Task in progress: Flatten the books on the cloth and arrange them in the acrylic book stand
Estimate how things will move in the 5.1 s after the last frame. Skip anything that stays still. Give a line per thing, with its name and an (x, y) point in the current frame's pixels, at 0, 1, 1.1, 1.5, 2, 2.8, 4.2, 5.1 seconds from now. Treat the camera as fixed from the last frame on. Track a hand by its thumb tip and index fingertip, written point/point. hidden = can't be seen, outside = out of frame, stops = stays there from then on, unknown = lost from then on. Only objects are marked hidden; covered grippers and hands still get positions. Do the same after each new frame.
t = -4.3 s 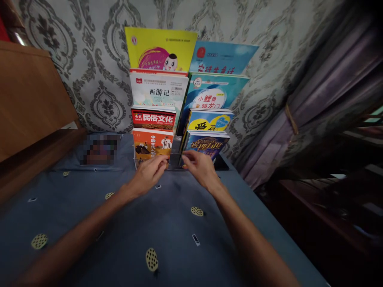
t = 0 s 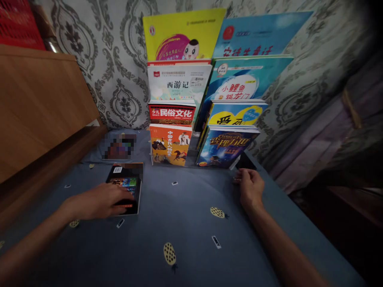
black and orange book with a lion cover: (123, 188) (177, 218) (176, 219) (176, 221) (174, 219) (168, 202) stops
left hand: (127, 203)/(133, 196) (179, 208)/(182, 190) (171, 196)/(172, 180) (122, 177)/(119, 168) (150, 203)/(160, 193) (150, 182)/(157, 168) (167, 183)/(176, 175) (167, 209)/(181, 203)
right hand: (243, 166)/(240, 170) (208, 176)/(208, 190) (207, 177)/(208, 191) (198, 185)/(203, 197) (193, 194)/(193, 196) (159, 193)/(155, 184) (189, 178)/(182, 168) (181, 183)/(181, 172)

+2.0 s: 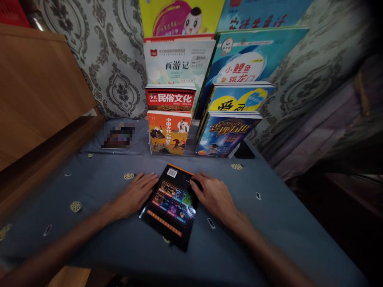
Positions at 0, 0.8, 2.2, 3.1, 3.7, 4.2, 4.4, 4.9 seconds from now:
black and orange book with a lion cover: (171, 203) (166, 187) (167, 187) (168, 187) (167, 189) (168, 193) (167, 193) (169, 265)
left hand: (149, 190)/(158, 180) (148, 170)/(156, 156) (166, 170)/(175, 163) (165, 195)/(179, 189) (137, 222)/(155, 217) (137, 227)/(153, 224) (143, 217)/(157, 206) (127, 285)/(151, 268)
right hand: (191, 180)/(191, 183) (158, 180)/(154, 172) (187, 165)/(180, 156) (179, 171)/(179, 160) (180, 170)/(178, 163) (161, 236)/(159, 206) (179, 220)/(173, 194) outside/(180, 279)

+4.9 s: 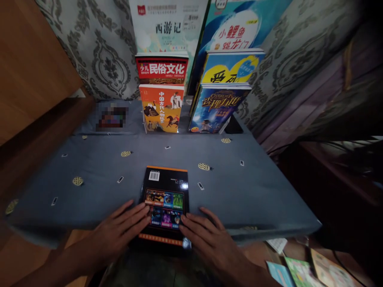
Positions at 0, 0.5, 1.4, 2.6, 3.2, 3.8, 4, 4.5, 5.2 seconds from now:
black and orange book with a lion cover: (165, 204) (164, 156) (164, 162) stops
left hand: (133, 232)/(152, 218) (145, 145)/(144, 139) (146, 149)/(149, 141) (144, 159)/(149, 150) (138, 182)/(150, 173) (160, 148)/(164, 143) (160, 148)/(164, 142) (159, 148)/(164, 143) (163, 180)/(174, 171)
right hand: (191, 238)/(176, 223) (180, 153)/(179, 144) (159, 155)/(150, 145) (177, 147)/(171, 139) (177, 147)/(171, 139) (181, 158)/(173, 149) (182, 185)/(171, 171) (139, 207)/(137, 183) (174, 199)/(167, 184)

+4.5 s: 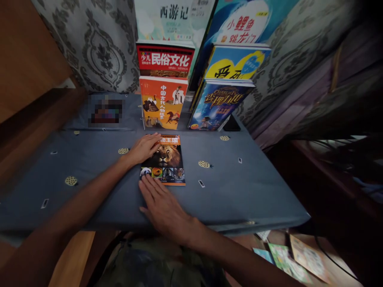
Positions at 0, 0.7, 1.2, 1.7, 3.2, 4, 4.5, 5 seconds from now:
black and orange book with a lion cover: (163, 159) (164, 158) (163, 158) (164, 161) (159, 131) (166, 135) (157, 139) (156, 153)
left hand: (159, 145)/(163, 139) (165, 178)/(176, 169) (167, 151)/(173, 143) (160, 145)/(162, 138) (122, 107)/(138, 126) (133, 120)/(146, 134) (126, 105)/(140, 129) (151, 120)/(159, 138)
right hand: (140, 207)/(137, 182) (177, 197)/(168, 182) (175, 189)/(166, 176) (175, 146)/(170, 138) (177, 128)/(172, 129) (175, 146)/(174, 140) (168, 152)/(168, 149) (164, 161)/(165, 167)

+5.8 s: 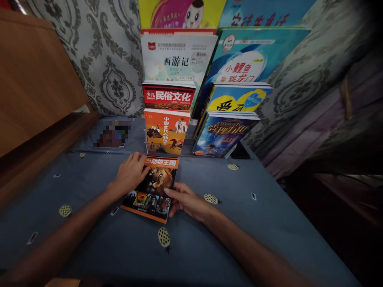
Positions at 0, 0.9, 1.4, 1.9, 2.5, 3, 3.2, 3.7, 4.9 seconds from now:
black and orange book with a lion cover: (153, 188) (149, 194) (151, 192) (153, 192) (162, 178) (172, 179) (171, 179) (172, 182) (165, 154)
left hand: (148, 165)/(147, 161) (167, 183)/(164, 179) (161, 178)/(153, 187) (158, 177)/(154, 188) (146, 156)/(150, 150) (148, 166)/(154, 176) (149, 169)/(158, 175) (148, 183)/(163, 183) (142, 153)/(152, 153)
right hand: (163, 189)/(160, 192) (164, 188)/(164, 169) (178, 168)/(168, 173) (178, 169)/(169, 177) (178, 172)/(174, 160) (188, 172)/(181, 167) (187, 173)/(182, 167) (185, 179)/(178, 169) (185, 160)/(179, 149)

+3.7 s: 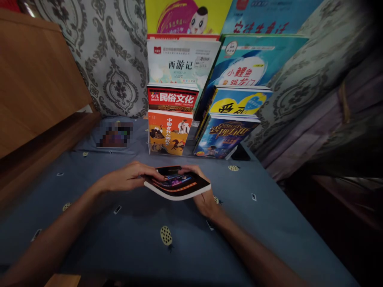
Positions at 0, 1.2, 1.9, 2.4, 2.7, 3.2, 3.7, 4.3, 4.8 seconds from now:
black and orange book with a lion cover: (176, 182) (169, 154) (176, 133) (169, 135) stops
left hand: (153, 182)/(167, 182) (147, 153)/(156, 153) (152, 131)/(160, 127) (150, 131)/(147, 118) (150, 131)/(149, 110) (150, 127)/(151, 106) (151, 125)/(152, 107) (149, 123)/(146, 110) (149, 124)/(153, 117)
right hand: (188, 178)/(182, 169) (189, 161)/(183, 149) (192, 134)/(188, 127) (187, 140)/(186, 132) (188, 141)/(186, 130) (187, 141)/(183, 131) (187, 137)/(184, 139) stops

